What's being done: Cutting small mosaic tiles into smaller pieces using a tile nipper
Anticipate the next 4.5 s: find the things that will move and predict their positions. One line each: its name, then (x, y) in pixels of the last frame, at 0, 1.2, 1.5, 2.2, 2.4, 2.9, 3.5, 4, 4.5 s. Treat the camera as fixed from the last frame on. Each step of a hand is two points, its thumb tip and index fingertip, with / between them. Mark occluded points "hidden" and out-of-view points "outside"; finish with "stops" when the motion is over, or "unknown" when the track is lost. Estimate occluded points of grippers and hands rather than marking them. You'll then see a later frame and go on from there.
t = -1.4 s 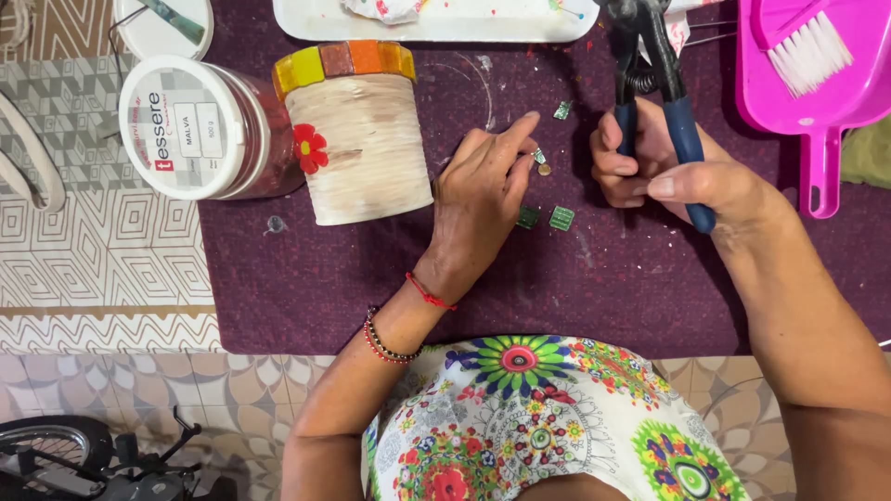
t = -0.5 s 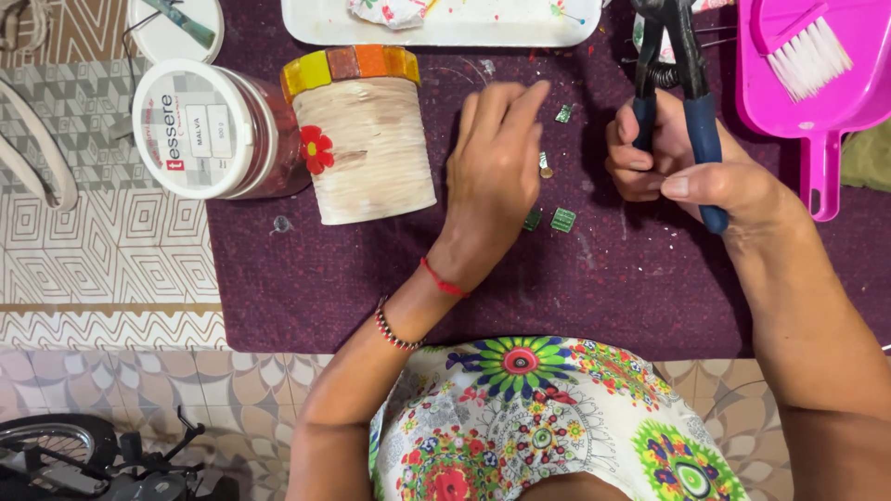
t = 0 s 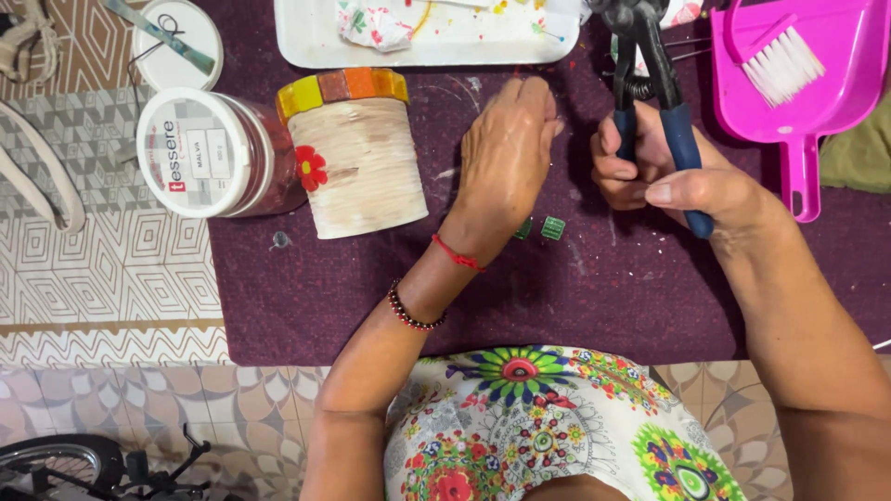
black tile nipper with blue handles: (650, 95) (610, 111) (606, 112) (601, 111) stops
left hand: (556, 124)/(545, 119) (543, 43)/(549, 18) (541, 44)/(546, 24) (536, 46)/(541, 26) stops
right hand: (656, 202)/(614, 152) (627, 200)/(598, 171) (624, 201)/(596, 172) (610, 198)/(595, 171) (615, 200)/(598, 173) (626, 202)/(594, 176) (608, 198)/(599, 173) (613, 197)/(597, 175) (623, 201)/(589, 176)

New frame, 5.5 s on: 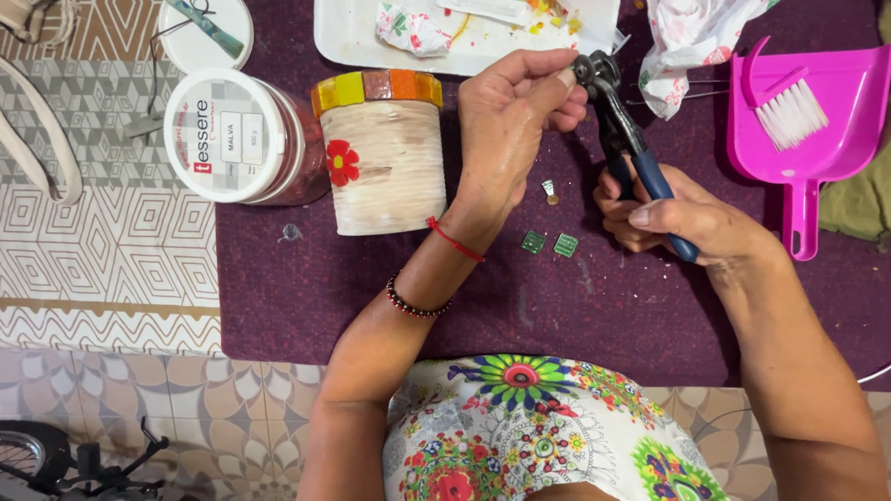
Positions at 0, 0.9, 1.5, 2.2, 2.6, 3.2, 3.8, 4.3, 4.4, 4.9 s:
right hand: (636, 224)/(613, 201) (636, 226)/(606, 201) (635, 228)/(610, 200) (618, 216)/(619, 199) (650, 226)/(612, 198) (660, 223)/(617, 195) (650, 233)/(611, 204) (650, 238)/(606, 205) (647, 237)/(608, 206) (641, 235)/(606, 206)

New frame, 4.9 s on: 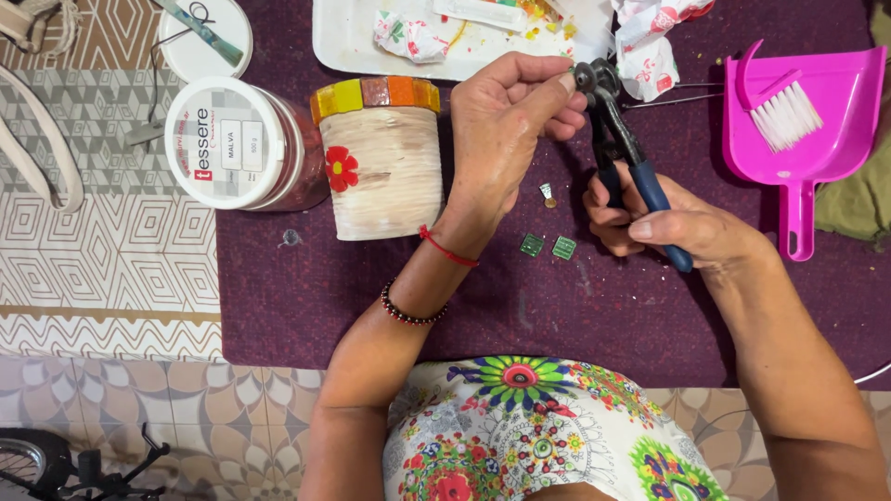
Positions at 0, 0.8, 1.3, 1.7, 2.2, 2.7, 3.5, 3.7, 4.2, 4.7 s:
black tile nipper with blue handles: (621, 150) (621, 151) (627, 149) (624, 152) (622, 147) (643, 137) (642, 140) (638, 153) stops
left hand: (570, 78)/(572, 69) (569, 79)/(571, 69) (572, 77)/(570, 66) (568, 77)/(567, 68) (563, 75)/(566, 66) (561, 71)/(564, 63) (572, 80)/(581, 56) (568, 81)/(585, 54) (563, 91)/(580, 67) (562, 90)/(579, 64)
right hand: (638, 237)/(604, 209) (635, 239)/(604, 208) (654, 237)/(611, 207) (648, 241)/(605, 212) (628, 230)/(613, 206) (664, 230)/(619, 197) (665, 234)/(618, 202) (665, 240)/(614, 208) (661, 242)/(612, 210) (655, 240)/(612, 209)

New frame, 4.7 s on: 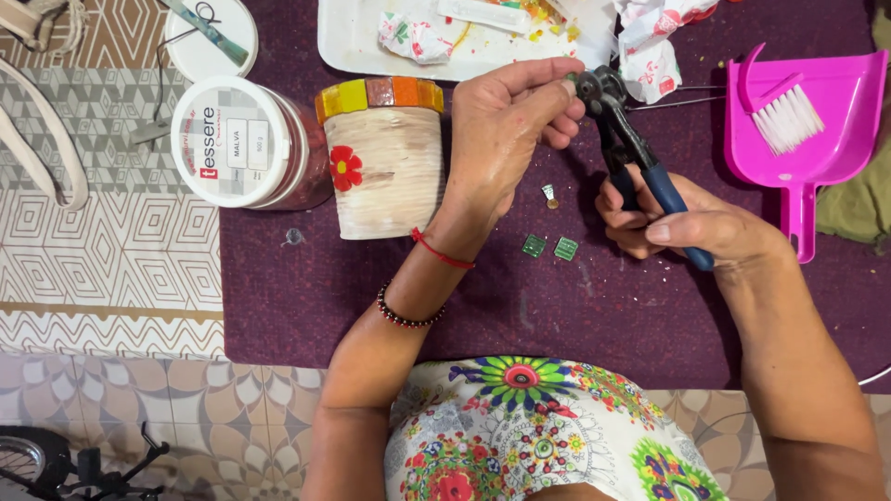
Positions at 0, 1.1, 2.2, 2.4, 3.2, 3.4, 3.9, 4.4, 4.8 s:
black tile nipper with blue handles: (633, 156) (653, 141) (650, 139) (645, 147) (635, 158) (636, 157) (634, 150) (643, 146) (647, 144)
left hand: (565, 92)/(582, 66) (570, 85)/(579, 61) (578, 89)/(581, 70) (590, 95)/(576, 80) (579, 114)/(569, 87) (578, 115)/(569, 87) (580, 100)/(575, 78) (579, 81)/(582, 69) (582, 79)/(587, 62)
right hand: (657, 242)/(614, 211) (682, 234)/(630, 202) (675, 231)/(629, 198) (677, 237)/(625, 205) (669, 242)/(621, 214) (664, 242)/(620, 211) (650, 230)/(622, 210) (672, 238)/(619, 205) (679, 237)/(620, 202)

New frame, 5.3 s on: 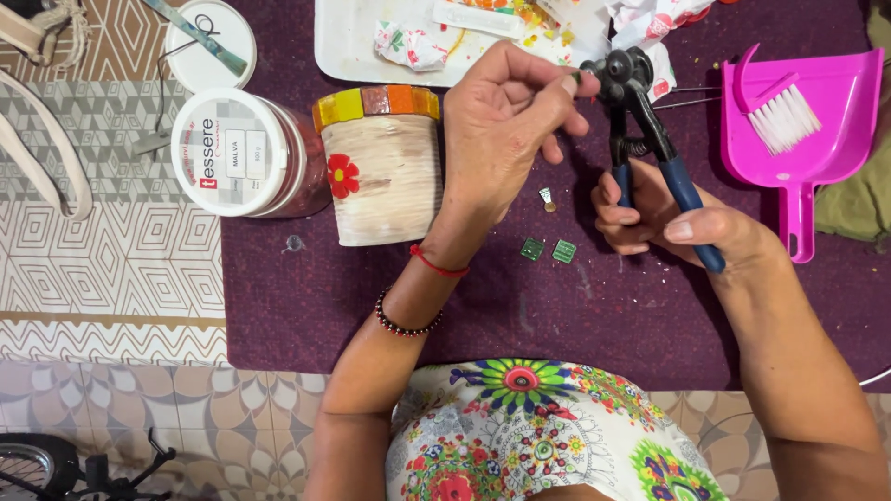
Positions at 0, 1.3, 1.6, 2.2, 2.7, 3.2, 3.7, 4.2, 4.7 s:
black tile nipper with blue handles: (643, 145) (631, 160) (628, 160) (621, 160) stops
left hand: (573, 82)/(560, 86) (563, 100)/(575, 74) (561, 97)/(573, 73) (557, 100)/(566, 74) (555, 93)/(565, 69) (556, 92)/(566, 70) (567, 102)/(576, 66) (561, 98)/(565, 78) (563, 97)/(568, 79)
right hand: (674, 239)/(619, 204) (665, 247)/(612, 214) (661, 246)/(610, 214) (651, 246)/(607, 217) (640, 236)/(613, 211) (661, 243)/(607, 216) (657, 237)/(607, 213) (641, 231)/(609, 211) (645, 239)/(606, 215)

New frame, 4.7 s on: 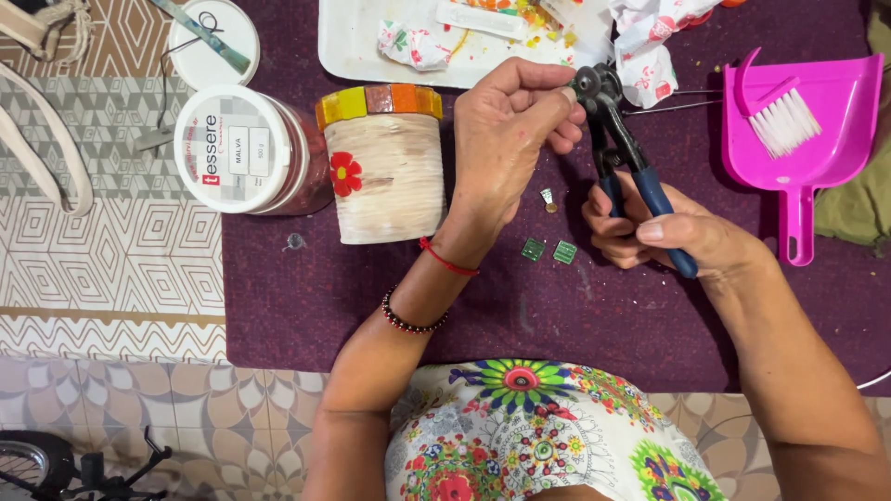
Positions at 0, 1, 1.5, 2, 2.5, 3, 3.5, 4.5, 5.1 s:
black tile nipper with blue handles: (622, 157) (617, 162) (617, 163) (617, 161) (618, 162) (615, 157) (638, 145) (647, 152) (636, 165)
small green mosaic tile: (572, 85) (577, 87) (577, 86) (576, 86) (577, 86) (572, 84) (584, 71) (599, 76) (589, 84)
left hand: (566, 98)/(571, 80) (571, 105)/(575, 84) (573, 100)/(577, 86) (570, 103)/(574, 85) (572, 101)/(574, 84) (568, 96)/(571, 80) (578, 80)/(587, 47) (587, 89)/(585, 79) (586, 91)/(580, 91)
right hand: (647, 240)/(608, 216) (633, 253)/(604, 218) (630, 254)/(602, 219) (630, 249)/(601, 218) (631, 248)/(601, 219) (618, 235)/(604, 215) (656, 234)/(614, 203) (670, 241)/(619, 206) (669, 253)/(616, 220)

